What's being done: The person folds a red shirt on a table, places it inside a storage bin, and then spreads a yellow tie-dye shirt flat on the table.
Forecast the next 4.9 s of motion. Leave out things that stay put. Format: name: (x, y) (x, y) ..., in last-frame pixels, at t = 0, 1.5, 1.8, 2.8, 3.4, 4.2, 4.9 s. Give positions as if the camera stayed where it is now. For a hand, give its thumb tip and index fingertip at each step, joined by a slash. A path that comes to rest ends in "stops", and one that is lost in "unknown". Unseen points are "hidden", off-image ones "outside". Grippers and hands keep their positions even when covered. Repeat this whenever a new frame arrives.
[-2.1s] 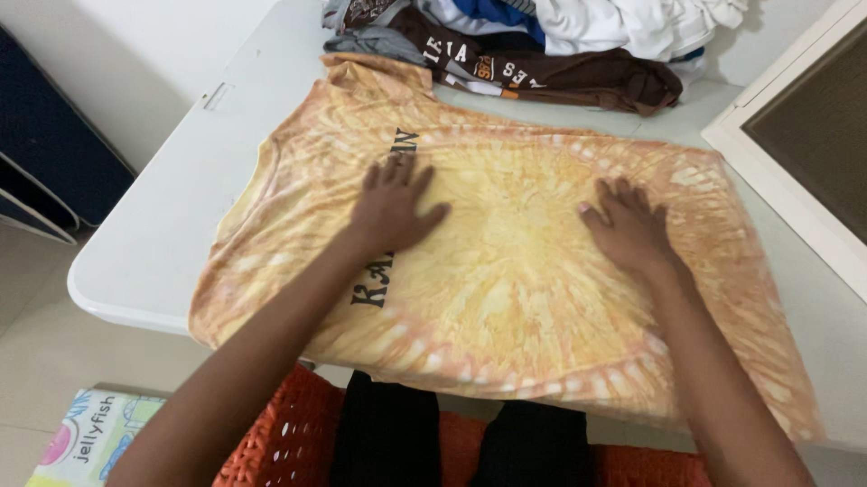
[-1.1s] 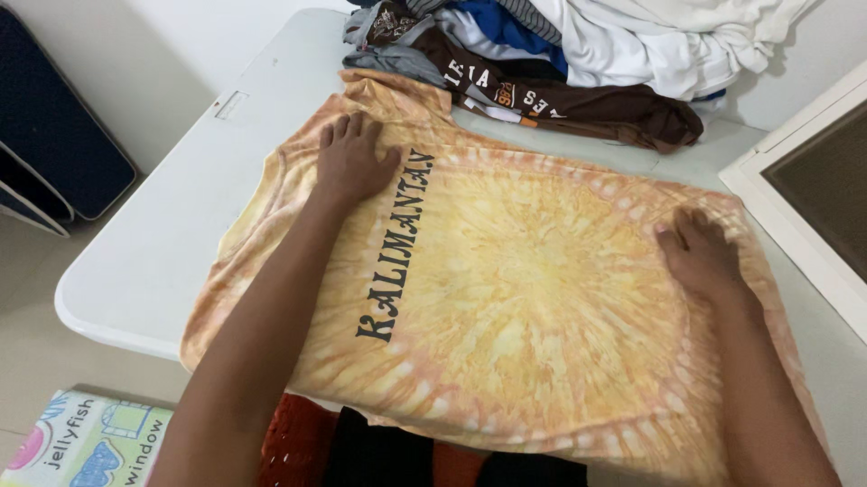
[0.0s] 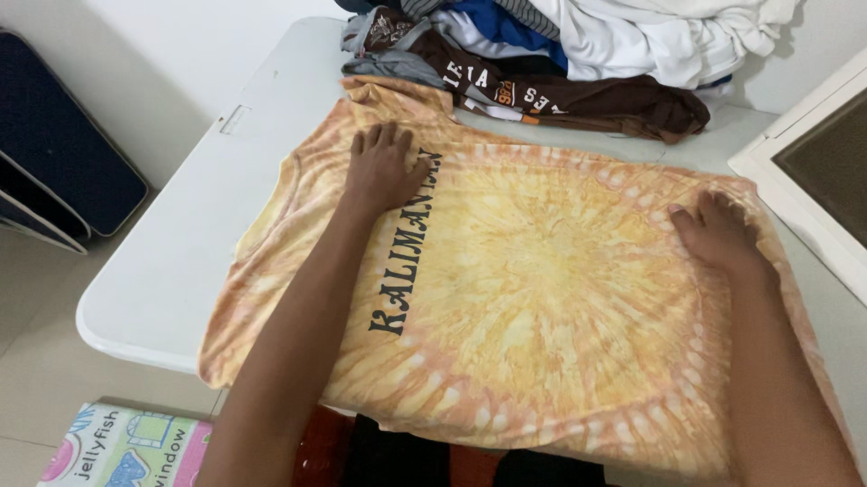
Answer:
yellow tie-dye shirt: (518, 284) (496, 281) (497, 277) (503, 302) (506, 307) stops
left hand: (426, 164)/(408, 137) (410, 125)/(412, 106) (404, 104)/(399, 91) (360, 166)/(368, 147) (376, 188)/(390, 161) (374, 224)/(385, 180) (450, 209)/(446, 204)
right hand: (673, 210)/(708, 190) (709, 195)/(709, 188) (716, 179)/(725, 176) (738, 268)/(746, 250) (723, 293)/(738, 280) (760, 276)/(790, 276) (787, 277)/(797, 254)

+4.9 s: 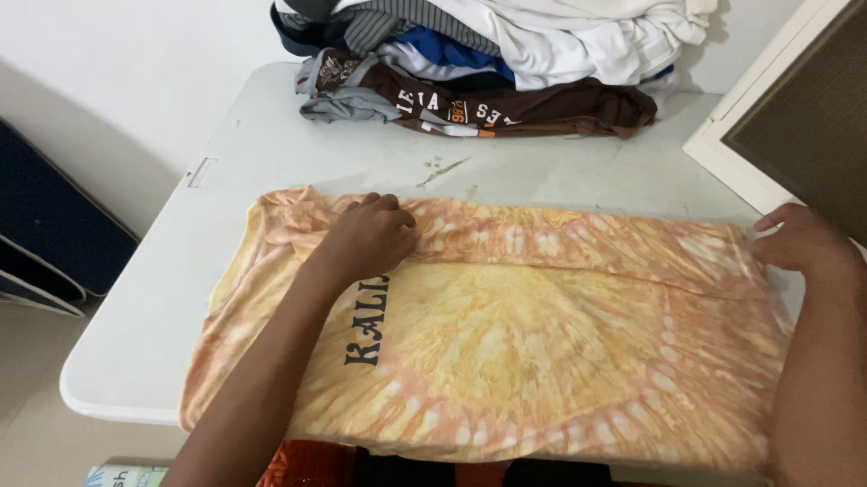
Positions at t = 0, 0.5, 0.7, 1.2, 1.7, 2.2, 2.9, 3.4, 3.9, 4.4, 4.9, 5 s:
yellow tie-dye shirt: (490, 325) (494, 322) (496, 323) (476, 316) (472, 313) (474, 311) (475, 315) (496, 322) (492, 294) (483, 279) (467, 268) (464, 269)
left hand: (412, 236)/(409, 230) (414, 229)/(409, 221) (400, 226)/(387, 229) (333, 224)/(327, 232) (302, 226)/(286, 225) (274, 200)/(260, 229) (314, 208)/(303, 202) (403, 236)/(345, 207) (392, 211)/(338, 193) (276, 174)/(273, 181) (281, 176)/(272, 185) (274, 170)/(266, 179)
right hand: (757, 256)/(763, 232) (493, 229)/(498, 221) (438, 227)/(439, 220) (368, 238)/(372, 226) (364, 257)/(366, 223) (360, 221)/(366, 203) (414, 222)/(413, 201) (571, 228)/(634, 207) (548, 197)/(604, 174) (453, 173)/(462, 157) (321, 237)/(324, 211) (325, 232)/(323, 209)

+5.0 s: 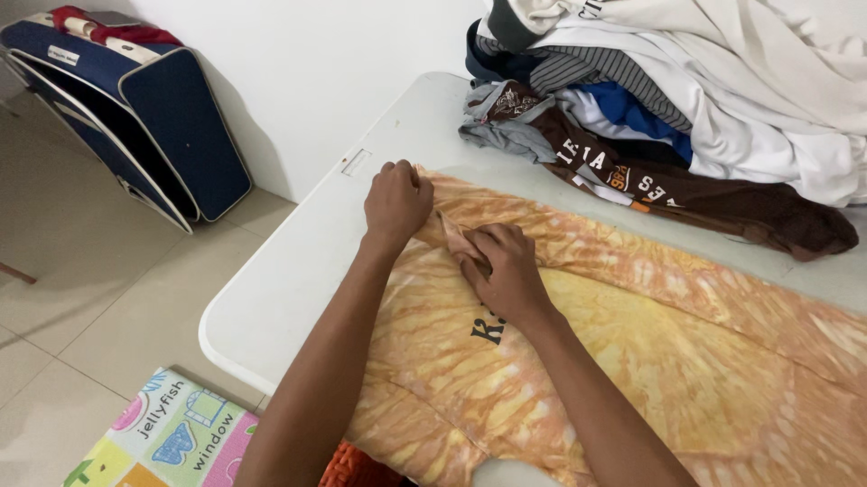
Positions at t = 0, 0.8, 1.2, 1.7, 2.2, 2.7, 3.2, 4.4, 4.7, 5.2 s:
yellow tie-dye shirt: (589, 349) (588, 357) (589, 354) (600, 365) (606, 375) (600, 374) (597, 377) (591, 364) stops
left hand: (426, 180)/(414, 185) (425, 185)/(417, 162) (425, 189)/(419, 176) (431, 265)/(444, 227) (441, 244)/(448, 225) (448, 216)/(442, 210) (468, 210)/(433, 223) (492, 248)/(479, 246) (483, 256)/(476, 251) (528, 231)/(518, 214)
right hand: (461, 260)/(467, 237) (474, 263)/(469, 238) (473, 262)/(473, 240) (468, 280)/(481, 263) (506, 276)/(516, 269) (548, 246)/(551, 241) (548, 246)/(546, 244) (513, 324)/(515, 302) (515, 326)/(508, 312) (674, 302)/(677, 276)

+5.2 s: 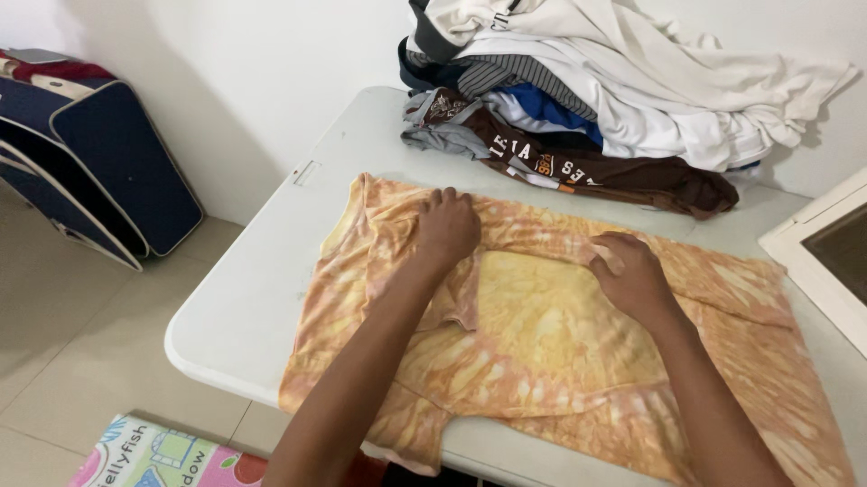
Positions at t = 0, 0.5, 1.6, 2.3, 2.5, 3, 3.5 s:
left hand: (471, 217)/(462, 204) (400, 181)/(389, 183) (366, 188)/(357, 169) (514, 253)/(508, 250) stops
right hand: (595, 259)/(595, 239) (589, 281)/(587, 264) (588, 273)/(586, 263) (599, 277)/(597, 269) (604, 282)/(602, 275) (636, 291)/(630, 276) (660, 298)/(656, 285)

